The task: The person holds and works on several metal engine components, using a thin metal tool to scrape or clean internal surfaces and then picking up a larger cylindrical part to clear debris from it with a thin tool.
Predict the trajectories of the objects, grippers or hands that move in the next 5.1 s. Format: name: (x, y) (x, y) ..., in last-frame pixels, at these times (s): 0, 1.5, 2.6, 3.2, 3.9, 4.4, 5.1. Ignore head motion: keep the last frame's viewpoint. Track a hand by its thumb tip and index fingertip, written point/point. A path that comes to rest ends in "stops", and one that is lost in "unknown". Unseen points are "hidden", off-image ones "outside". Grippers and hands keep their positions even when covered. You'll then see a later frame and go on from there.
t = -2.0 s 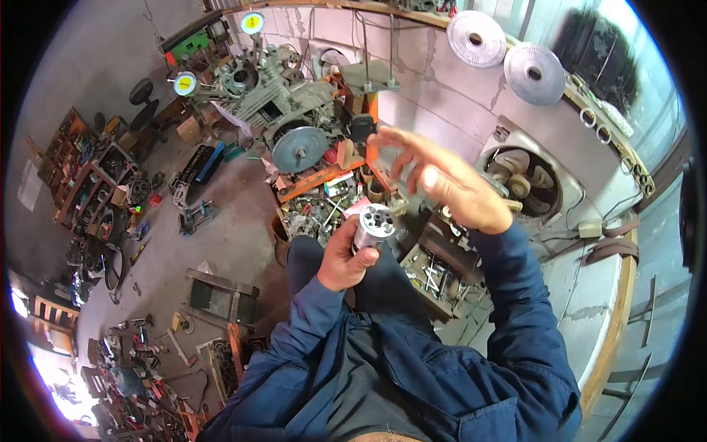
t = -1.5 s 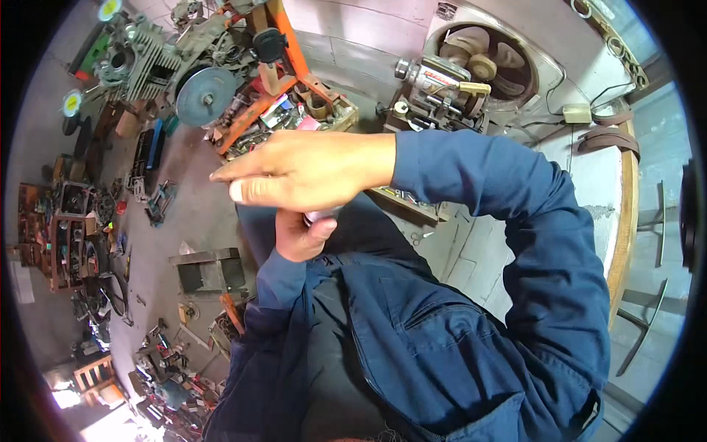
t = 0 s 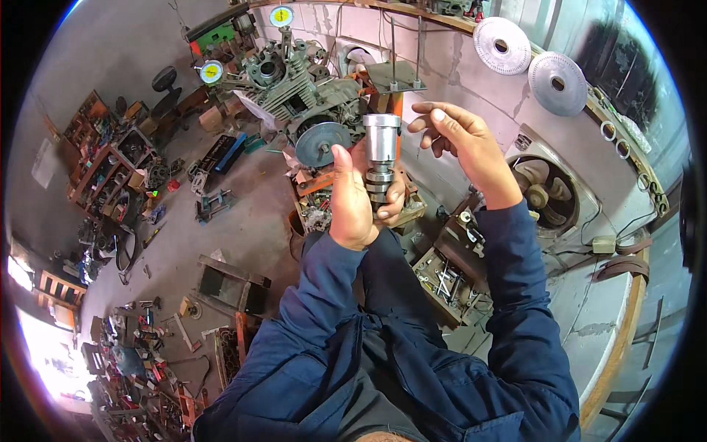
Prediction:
camshaft with silver cylindrical adapter: (381, 155) (373, 276) (384, 273) (389, 238) (376, 262) (371, 272) (370, 245)
long thin metal hex key: hidden hidden hidden (454, 199) (465, 124) (436, 232) (444, 232)
left hand: (327, 145)/(396, 136) (376, 270)/(379, 278) (371, 256)/(395, 272) (364, 213)/(404, 229) (392, 278)/(384, 263) (386, 288)/(372, 254) (385, 252)/(344, 218)
right hand: (436, 113)/(416, 110) (455, 329)/(460, 330) (459, 284)/(458, 285) (454, 207)/(449, 206) (485, 106)/(452, 106) (436, 237)/(453, 187) (500, 207)/(487, 187)

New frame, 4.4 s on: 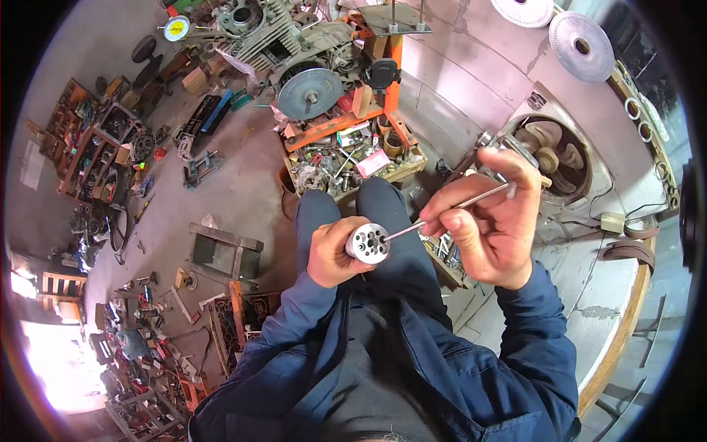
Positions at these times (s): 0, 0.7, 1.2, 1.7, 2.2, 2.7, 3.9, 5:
camshaft with silver cylindrical adapter: (367, 244) (365, 215) (366, 216) (366, 215) (373, 224) (376, 225) (390, 236) (386, 231)
long thin metal hex key: (451, 210) (452, 199) (476, 196) (430, 194) (439, 197) (436, 185) (446, 207) (436, 193)
left hand: (385, 264)/(367, 223) (383, 221)/(333, 185) (363, 207)/(338, 203) (382, 227)/(361, 191) (391, 236)/(372, 208) (388, 233)/(366, 208) (405, 251)/(394, 229) (405, 242)/(390, 226)
right hand: (450, 216)/(476, 153) (520, 176)/(504, 150) (538, 192)/(523, 185) (524, 182)/(488, 184) (493, 153)/(464, 127) (480, 159)/(473, 164) (489, 177)/(471, 164) (471, 172)/(455, 170)

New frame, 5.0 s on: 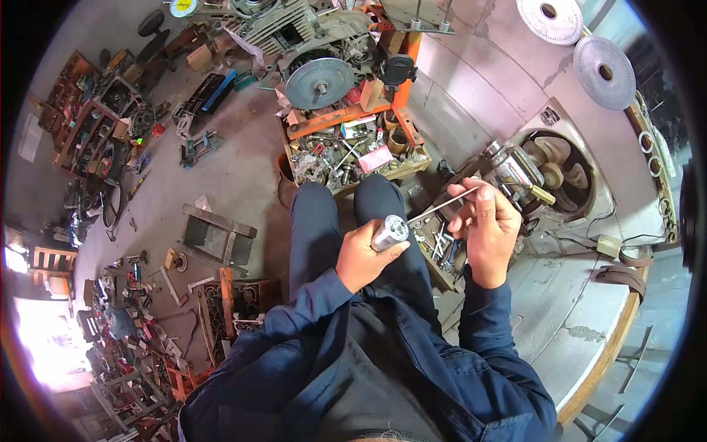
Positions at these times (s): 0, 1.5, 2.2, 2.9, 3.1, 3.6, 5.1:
camshaft with silver cylindrical adapter: (387, 234) (397, 264) (395, 260) (405, 256) (411, 247) (397, 237) (351, 229)
long thin metal hex key: (444, 204) (434, 210) (423, 206) (432, 219) (442, 221) (423, 200) (383, 232)
left hand: (405, 247)/(391, 230) (403, 285)/(406, 254) (403, 292)/(404, 243) (413, 269)/(407, 264) (415, 259)/(402, 243) (404, 248)/(396, 239) (374, 225)/(360, 218)
right hand: (483, 187)/(466, 182) (461, 161)/(443, 158) (444, 159)/(429, 158) (466, 169)/(450, 173) (467, 178)/(455, 179) (452, 162)/(445, 175) (383, 232)/(392, 227)

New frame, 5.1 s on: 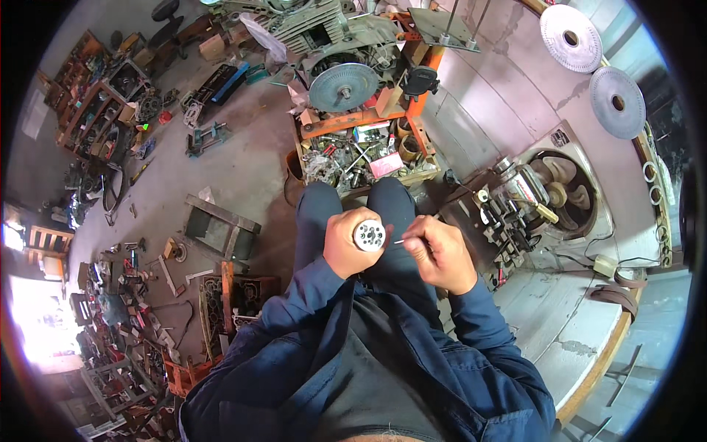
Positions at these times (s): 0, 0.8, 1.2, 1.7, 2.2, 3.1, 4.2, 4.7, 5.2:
camshaft with silver cylindrical adapter: (368, 235) (372, 234) (388, 213) (387, 206) (374, 221) (377, 245) (349, 257) (347, 248) (396, 208)
long thin metal hex key: (402, 241) (389, 237) hidden hidden hidden (395, 242) (407, 226) hidden hidden
left hand: (390, 232)/(378, 225) (386, 235)/(375, 221) (381, 219)/(378, 209) (383, 213)/(381, 201) (378, 217)/(372, 211) (393, 251)/(382, 239) (367, 268)/(363, 262) (360, 261)/(355, 240) (392, 218)/(389, 199)
right hand: (403, 241)/(411, 237) (384, 238)/(389, 233) (396, 214)/(400, 224) (403, 208)/(397, 213) (386, 218)/(392, 229) (389, 246)/(395, 240) (410, 228)/(414, 226) (433, 225)/(441, 218) (425, 199)/(414, 203)

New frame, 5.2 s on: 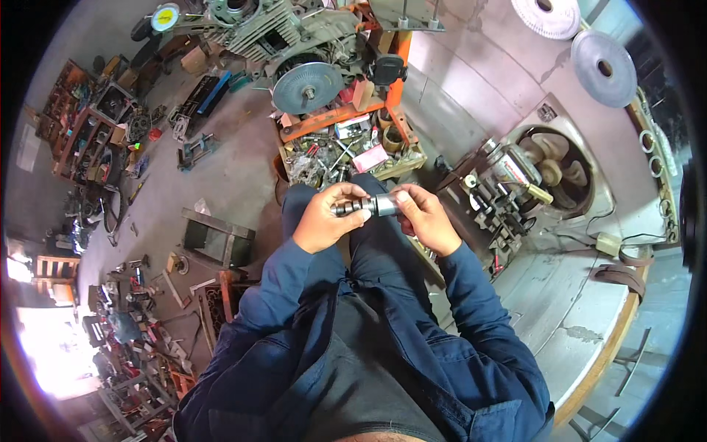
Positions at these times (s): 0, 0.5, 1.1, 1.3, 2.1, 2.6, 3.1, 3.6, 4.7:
camshaft with silver cylindrical adapter: (370, 206) (402, 213) (399, 218) (399, 216) (393, 220) (391, 221) (394, 247) (418, 300) (369, 281)
left hand: (367, 216)/(363, 197) (389, 224)/(389, 199) (385, 233)/(387, 204) (384, 233)/(386, 203) (380, 232)/(381, 204) (379, 234)/(380, 206) (378, 258)/(382, 232) (403, 309)/(411, 286) (378, 293)/(375, 291)
right hand: (398, 194)/(390, 199) (456, 202)/(440, 195) (472, 199)/(443, 197) (460, 208)/(439, 201) (470, 200)/(441, 196) (463, 205)/(436, 201) (455, 245)/(440, 221) (426, 300)/(425, 293) (408, 311)/(423, 288)

